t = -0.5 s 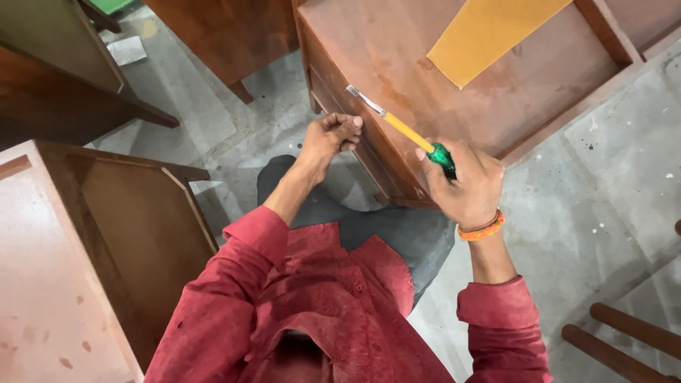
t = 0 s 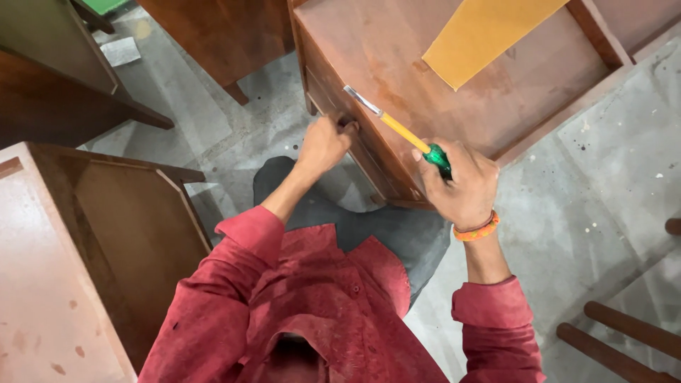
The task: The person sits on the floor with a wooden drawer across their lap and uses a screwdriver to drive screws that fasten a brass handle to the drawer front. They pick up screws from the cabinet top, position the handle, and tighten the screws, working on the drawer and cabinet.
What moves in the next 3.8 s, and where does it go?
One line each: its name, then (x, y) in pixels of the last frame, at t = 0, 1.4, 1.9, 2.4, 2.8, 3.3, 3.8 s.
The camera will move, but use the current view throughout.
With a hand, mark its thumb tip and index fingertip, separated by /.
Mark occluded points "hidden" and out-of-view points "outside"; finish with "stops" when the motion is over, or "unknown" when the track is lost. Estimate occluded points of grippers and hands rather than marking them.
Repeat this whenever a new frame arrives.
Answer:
green and yellow screwdriver: (408, 133) (420, 123) (439, 116) (450, 100) stops
wooden drawer: (359, 140) (352, 142) (355, 163) (369, 155) (367, 132) (387, 163) (387, 163)
left hand: (353, 126)/(352, 124) (328, 166)/(326, 157) (313, 192)/(312, 183) (305, 185)/(313, 190) (317, 190)/(331, 198) (321, 205)/(334, 199) (311, 193)/(331, 198)
right hand: (417, 152)/(431, 148) (427, 151)/(444, 140) (446, 147)/(456, 126) (446, 157)/(459, 138) (369, 207)/(379, 195) (342, 224)/(345, 210) (342, 185)/(334, 178)

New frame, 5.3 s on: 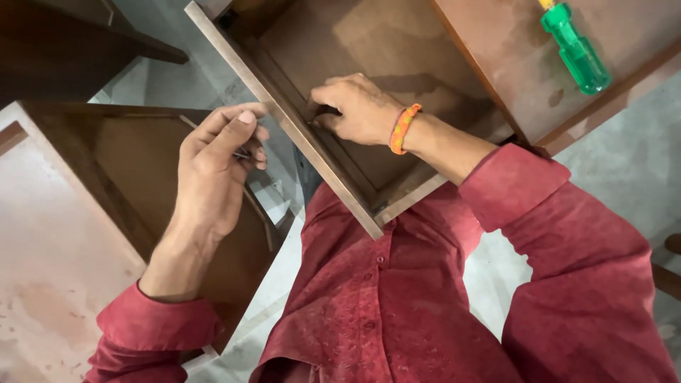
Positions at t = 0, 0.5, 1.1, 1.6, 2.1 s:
left hand: (244, 116)/(260, 110) (238, 126)/(256, 119) (196, 149)/(214, 138) (202, 149)/(223, 137) (213, 150)/(238, 140)
right hand: (320, 122)/(317, 111) (320, 124)/(323, 110) (295, 127)/(283, 120) (294, 125)/(275, 117) (285, 131)/(242, 101)

